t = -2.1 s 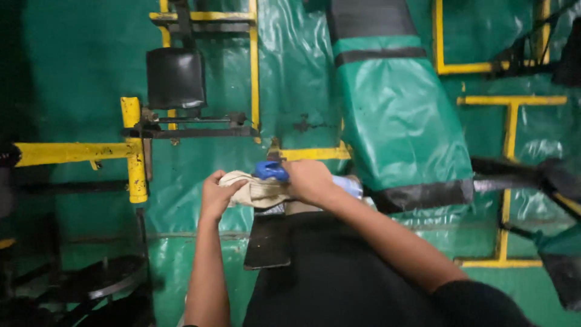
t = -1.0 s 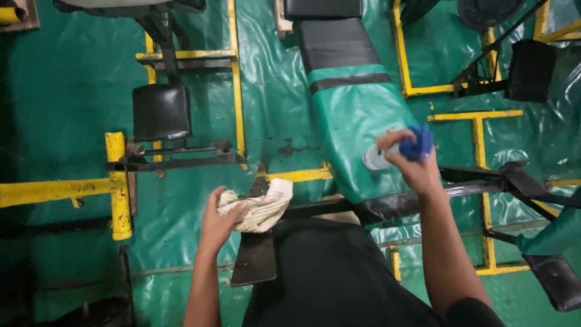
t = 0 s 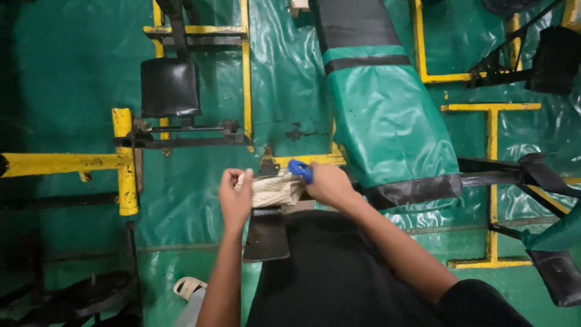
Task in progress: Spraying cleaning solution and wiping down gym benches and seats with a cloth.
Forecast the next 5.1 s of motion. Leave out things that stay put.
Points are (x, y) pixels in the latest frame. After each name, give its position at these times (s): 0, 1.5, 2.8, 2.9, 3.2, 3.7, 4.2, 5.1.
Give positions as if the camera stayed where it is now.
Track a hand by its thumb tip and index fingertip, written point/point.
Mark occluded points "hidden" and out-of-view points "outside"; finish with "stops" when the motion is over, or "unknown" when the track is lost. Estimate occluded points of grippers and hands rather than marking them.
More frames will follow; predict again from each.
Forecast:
cream waffle-weave cloth: (272, 191) (266, 192) (274, 219) (268, 222) (267, 224) (238, 181) (261, 171) (337, 188)
clear spray bottle with blue trigger: (307, 176) (309, 191) (341, 193) (343, 193) (342, 194) (340, 185) (335, 195) (371, 216)
left hand: (243, 170)/(242, 178) (231, 175)/(233, 187) (256, 233)/(255, 215) (249, 240)/(245, 218) (258, 234)/(245, 221) (233, 184)/(231, 180) (260, 170)/(262, 168) (344, 196)/(345, 189)
right hand: (305, 181)/(312, 175) (303, 196)/(306, 186) (315, 192)/(321, 174) (316, 192)/(322, 177) (319, 195)/(324, 163) (324, 175)/(322, 164) (315, 184)/(314, 178) (352, 200)/(353, 194)

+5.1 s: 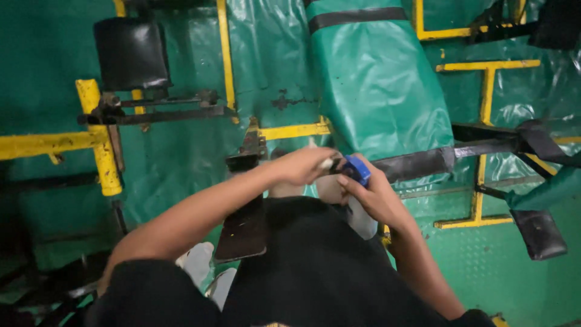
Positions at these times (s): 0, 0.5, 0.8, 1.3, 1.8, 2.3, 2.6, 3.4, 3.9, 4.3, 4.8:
cream waffle-weave cloth: (324, 163) (345, 197) (477, 115) (494, 183) (432, 162) (395, 86) (376, 38) (408, 44) (449, 146) (570, 204) outside
clear spray bottle with blue trigger: (360, 195) (433, 202) (477, 198) (526, 188) (532, 177) (529, 169) (516, 155) (507, 116) (550, 170) outside outside
left hand: (331, 172)/(333, 163) (321, 195)/(359, 166) (417, 182)/(481, 129) (515, 203)/(519, 167) (452, 160)/(403, 131) (414, 86)/(370, 55) (395, 36)/(354, 8) (411, 61)/(410, 36) (452, 166)/(454, 129) outside outside
right hand: (339, 179)/(340, 172) (438, 179)/(429, 169) (487, 174)/(474, 159) (499, 195)/(499, 177) (499, 175)/(495, 152) (502, 162)/(496, 140) (489, 149)/(485, 127) (474, 112)/(480, 90) (513, 166)/(514, 147) (564, 217)/(567, 192) outside

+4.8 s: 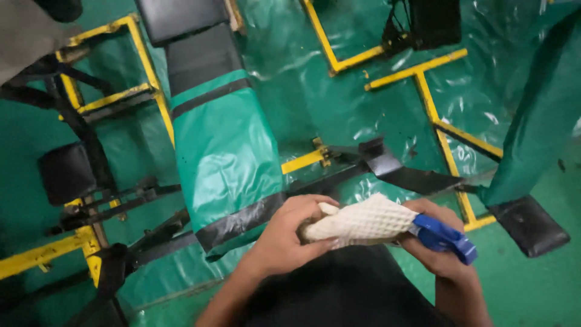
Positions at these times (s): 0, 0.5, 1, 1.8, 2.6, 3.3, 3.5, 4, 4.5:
cream waffle-weave cloth: (363, 223) (424, 235) (562, 192) (563, 144) outside outside outside outside outside
clear spray bottle with blue trigger: (434, 238) (525, 254) outside (569, 164) outside outside outside outside outside
left hand: (333, 244)/(328, 218) (388, 252)/(397, 220) (556, 223)/(527, 202) outside (542, 106)/(545, 106) (493, 2)/(498, 5) outside outside outside
right hand: (398, 238)/(400, 218) (494, 264)/(475, 228) outside (547, 166)/(538, 135) outside outside outside outside outside

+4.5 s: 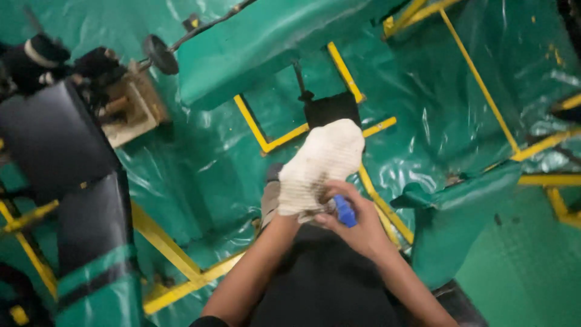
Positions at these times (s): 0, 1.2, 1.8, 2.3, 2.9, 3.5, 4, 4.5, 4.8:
cream waffle-weave cloth: (320, 167) (263, 161) (316, 118) (341, 100) (339, 121) (329, 148) (353, 130) (310, 112) (339, 138)
clear spray bottle with blue trigger: (342, 213) (345, 139) (351, 204) (348, 205) (348, 212) (347, 205) (351, 193) (352, 153) (348, 186)
left hand: (330, 195)/(328, 172) (292, 152)/(290, 140) (326, 131)/(321, 121) (357, 114)/(355, 105) (338, 139)/(340, 122) (324, 162)/(336, 150) (363, 138)/(369, 122) (312, 124)/(308, 119) (342, 154)/(352, 137)
right hand: (320, 218)/(327, 185) (340, 114)/(342, 117) (349, 185)/(350, 183) (347, 189)/(347, 187) (345, 196)/(346, 195) (346, 188)/(347, 187) (349, 180)/(354, 178) (347, 134)/(348, 137) (345, 166)/(345, 171)

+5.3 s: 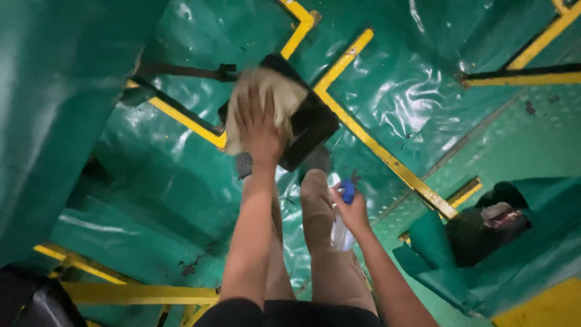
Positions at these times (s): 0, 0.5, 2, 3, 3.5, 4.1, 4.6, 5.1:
cream waffle-weave cloth: (261, 105) (288, 113) (308, 128) (263, 119) (253, 123) (272, 85) (299, 126) (268, 91)
clear spray bottle with blue trigger: (343, 216) (337, 225) (201, 194) (213, 187) (203, 193) (171, 142) (156, 84) (155, 86)
left hand: (285, 118)/(271, 91) (315, 129)/(316, 100) (207, 193)/(187, 151) (230, 164)/(228, 147) (215, 175)/(212, 157) (191, 153)/(188, 100) (128, 105)/(161, 48) (134, 66)/(148, 33)
right hand: (333, 191)/(334, 190) (321, 217)/(329, 210) (317, 113)/(327, 100) (246, 129)/(247, 104) (257, 132)/(269, 107) (268, 88)/(271, 66) (294, 111)/(315, 100) (267, 105)/(267, 79)

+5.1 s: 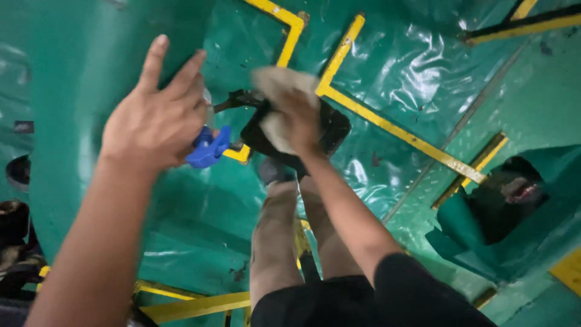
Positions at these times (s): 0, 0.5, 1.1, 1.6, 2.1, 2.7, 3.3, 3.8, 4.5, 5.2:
cream waffle-weave cloth: (286, 104) (321, 115) (263, 131) (291, 70) (295, 100) (307, 125) (311, 141) (336, 121) (291, 102) (279, 99)
clear spray bottle with blue trigger: (207, 138) (208, 138) (214, 125) stops
left hand: (189, 128)/(194, 98) (193, 141)/(184, 115) (196, 142)/(182, 105) (192, 144)/(184, 107) (192, 138)/(185, 105) (191, 125)/(183, 107) (195, 128)/(197, 99) (189, 130)/(201, 94) (194, 132)/(193, 101) (190, 140)/(203, 97)
right hand: (287, 118)/(283, 95) (308, 119)/(311, 98) (245, 155)/(241, 127) (287, 71)/(298, 58) (288, 111)/(299, 89) (293, 141)/(308, 120) (291, 162)/(306, 142) (326, 131)/(342, 120) (271, 111)/(278, 80) (262, 117)/(267, 84)

